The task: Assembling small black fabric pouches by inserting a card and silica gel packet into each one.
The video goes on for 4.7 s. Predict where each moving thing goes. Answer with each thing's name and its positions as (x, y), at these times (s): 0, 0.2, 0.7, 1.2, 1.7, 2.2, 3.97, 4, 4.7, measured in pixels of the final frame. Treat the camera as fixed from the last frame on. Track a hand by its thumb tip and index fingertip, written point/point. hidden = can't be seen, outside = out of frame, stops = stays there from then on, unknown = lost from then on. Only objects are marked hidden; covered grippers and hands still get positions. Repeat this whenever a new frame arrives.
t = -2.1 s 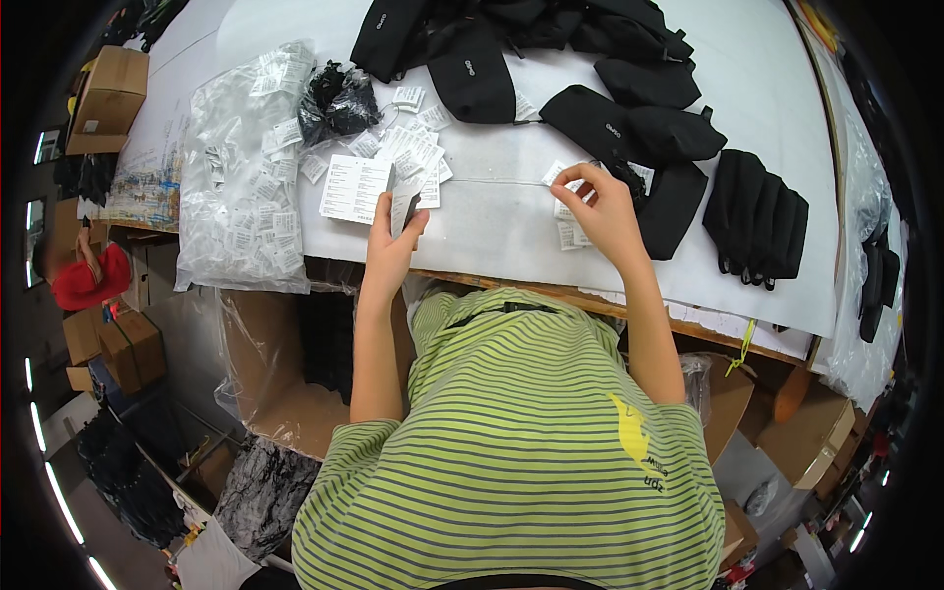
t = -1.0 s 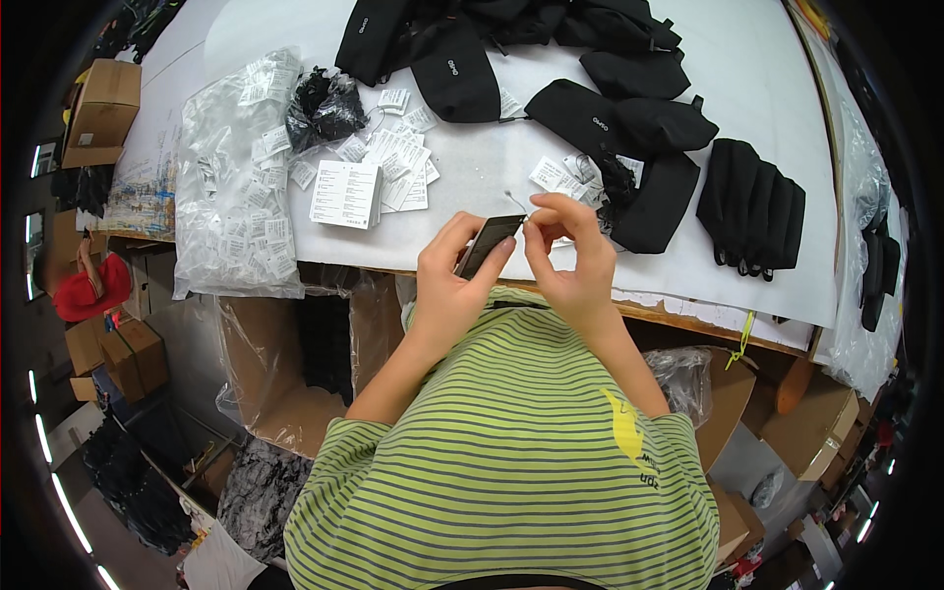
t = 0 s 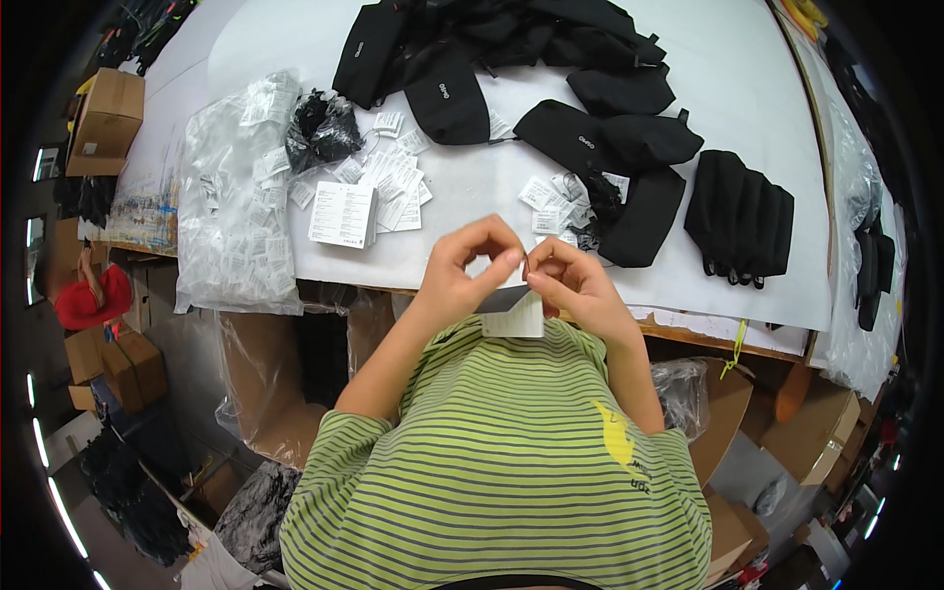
black and white folded tag card: (512, 310) (539, 275) (583, 340) (558, 338) hidden hidden (535, 302) (535, 302) (540, 316)
black fabric zipper pouch: (645, 217) (645, 217) (667, 208) (486, 187) (482, 203) (476, 208) (476, 217) (476, 217) (473, 210)
thin black tag string: (525, 265) (567, 274) (558, 270) (551, 267) (545, 264) (508, 274) (522, 284) (521, 284) hidden
left hand: (518, 257)/(516, 257) (570, 208)/(565, 206) (633, 238)/(656, 210) (425, 162)/(410, 140) (514, 266)/(530, 246) (482, 277)/(482, 272) (512, 283)/(505, 281) (512, 283)/(504, 281) (515, 308)/(505, 297)
right hand: (534, 279)/(534, 281) (568, 282)/(571, 285) (606, 359)/(610, 359) (582, 348)/(587, 348) (557, 276)/(562, 274) (516, 289)/(520, 284) (529, 282)/(527, 280) (527, 285)/(526, 282) (496, 252)/(497, 226)

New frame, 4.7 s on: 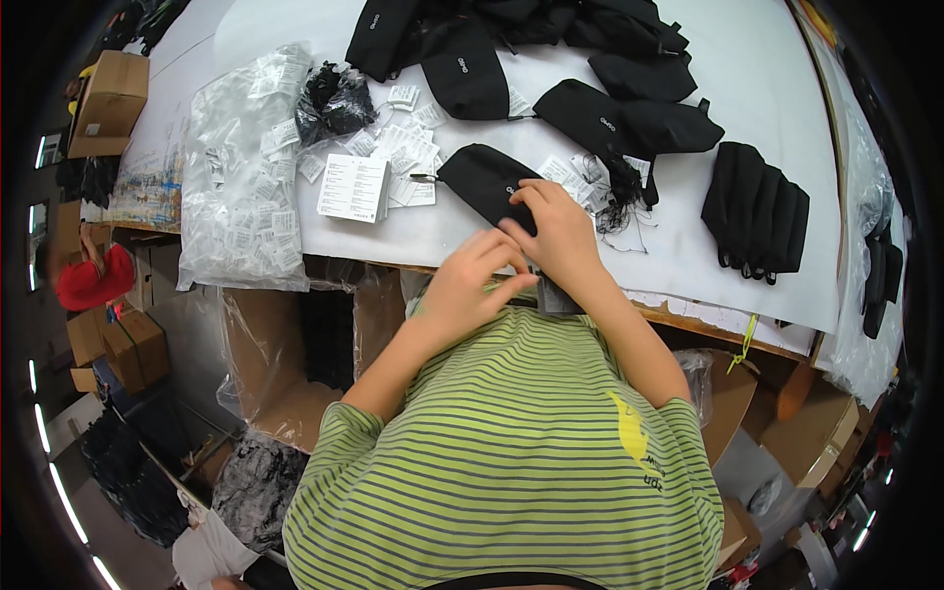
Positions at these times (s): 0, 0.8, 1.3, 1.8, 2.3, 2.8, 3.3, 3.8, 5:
black and white folded tag card: (556, 298) hidden hidden (612, 323) (710, 232) (668, 166) hidden hidden hidden
black fabric zipper pouch: (491, 186) (526, 236) (533, 295) (509, 291) (512, 302) (523, 292) (556, 300) (569, 256) (513, 191)
thin black tag string: hidden hidden hidden hidden (632, 263) (631, 236) hidden hidden hidden
left hand: (533, 288)/(523, 277) (503, 248)/(512, 230) (500, 309)/(509, 291) (475, 313)/(473, 307) (479, 326)/(478, 311) (486, 322)/(483, 303) (546, 281)/(543, 275) (547, 165)/(544, 153) (528, 218)/(520, 178)
right hand: (513, 230)/(516, 204) (561, 238)/(564, 230) (579, 248)/(562, 228) (585, 350)/(594, 301) (707, 228)/(698, 231) (667, 170)/(658, 190) (570, 324)/(584, 309) (591, 307)/(597, 288) (573, 239)/(592, 242)

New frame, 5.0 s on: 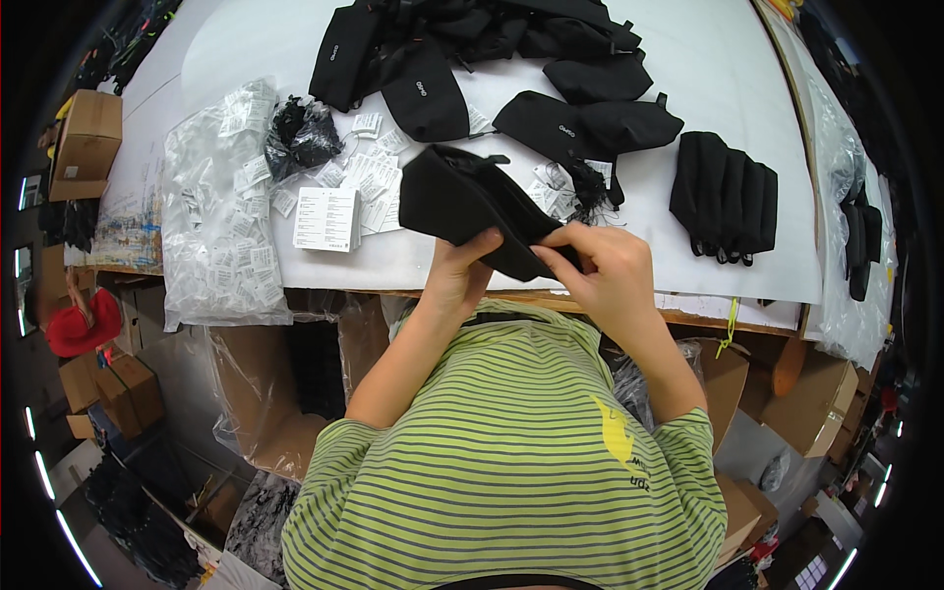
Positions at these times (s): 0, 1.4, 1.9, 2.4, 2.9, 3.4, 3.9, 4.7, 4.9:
black fabric zipper pouch: (472, 209) (466, 196) (532, 240) (654, 213) (767, 216) stops
black and white folded tag card: (325, 218) (325, 218) (325, 218) (325, 218) (322, 211) (310, 211) (355, 223) (502, 258) (510, 263)
thin black tag string: hidden hidden hidden hidden hidden (615, 240) (612, 240) (605, 240) (552, 237)
left hand: (494, 233)/(484, 194) (468, 176)/(483, 173) (478, 243)/(443, 178) (423, 214)/(421, 181) (321, 216)/(290, 201) (300, 206)/(287, 219) (339, 208)/(332, 210) (518, 257)/(514, 234) (523, 260)/(523, 242)
right hand: (539, 248)/(558, 248) (562, 287)/(539, 262) (587, 262)/(587, 216) (699, 251)/(703, 233) (764, 249)/(780, 233) (631, 243)/(636, 239) (656, 205)/(660, 204) (620, 229)/(633, 182) (555, 256)/(566, 215)

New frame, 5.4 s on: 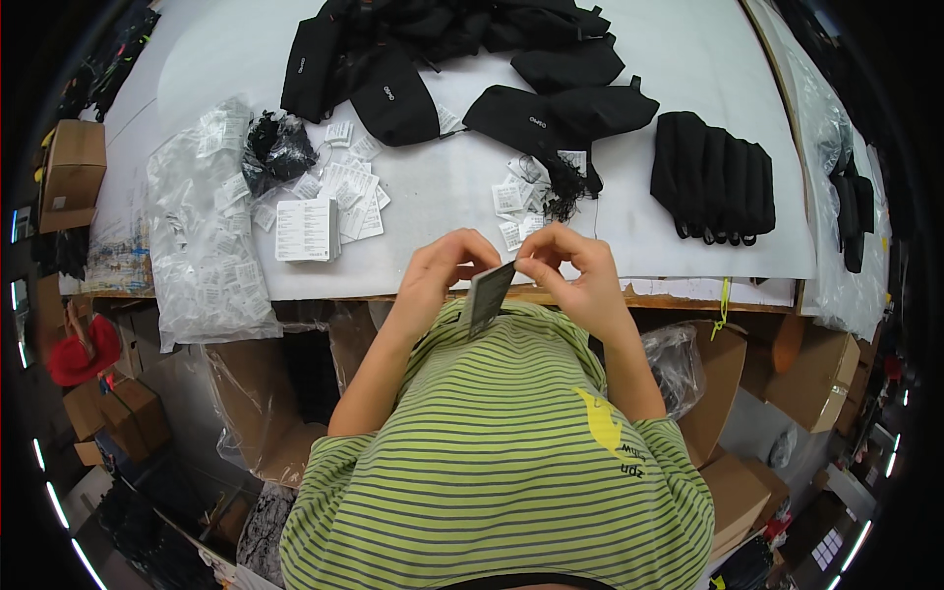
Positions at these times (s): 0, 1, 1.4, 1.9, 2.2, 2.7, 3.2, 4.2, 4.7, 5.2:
black and white folded tag card: (490, 296) (535, 245) (536, 250) (516, 261) (512, 264) (504, 270) (506, 260) (515, 250) (541, 312) (536, 308)
black fabric zipper pouch: (516, 121) (524, 114) (452, 145) (445, 185) (453, 186) (454, 186) (453, 189) (453, 190) (461, 181) (477, 248)
thin black tag string: (515, 258) (552, 249) (554, 256) (509, 261) (484, 264) (512, 246) (497, 259) (497, 276) hidden hidden
left hand: (485, 256)/(496, 261) (497, 93)/(478, 82) (408, 100)/(395, 92) (469, 268)/(479, 252) (473, 269)/(469, 266) (445, 257)/(445, 254) (485, 264)/(484, 265) (488, 272)/(481, 268) (522, 308)/(512, 291) (456, 262)/(460, 239)
right hand: (517, 265)/(526, 258) (557, 248)/(555, 248) (555, 253)/(555, 254) (529, 266)/(530, 263) (493, 270)/(494, 262) (528, 250)/(534, 242) (508, 255)/(504, 255) (502, 273)/(506, 276) (471, 231)/(472, 195) (517, 250)/(504, 234)

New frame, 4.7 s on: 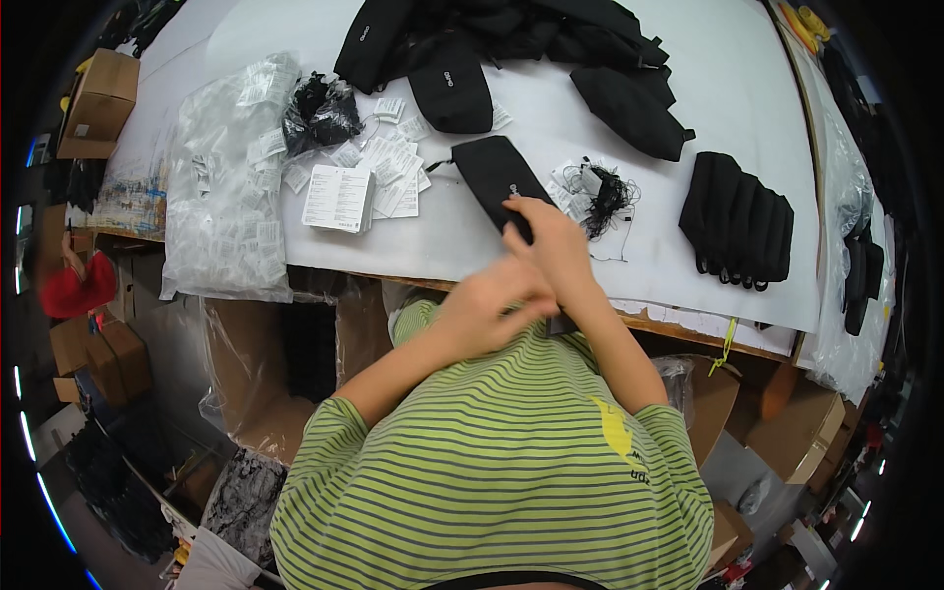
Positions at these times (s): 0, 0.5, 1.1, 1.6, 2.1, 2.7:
black and white folded tag card: (562, 320) (563, 314) (574, 308) (582, 303) (672, 227) (555, 227)
black fabric zipper pouch: (501, 180) (511, 247) (504, 288) (475, 304) (489, 295) (506, 285)
left hand: (548, 312)/(541, 295) (488, 258)/(498, 235) (478, 323)/(473, 303) (457, 336)/(462, 324) (470, 312)/(465, 297) (491, 296)/(487, 277)
right hand: (505, 230)/(512, 195) (554, 255)/(544, 238) (573, 236)/(535, 236) (560, 316)/(567, 282) (675, 228)/(660, 221) (592, 202)/(584, 220)

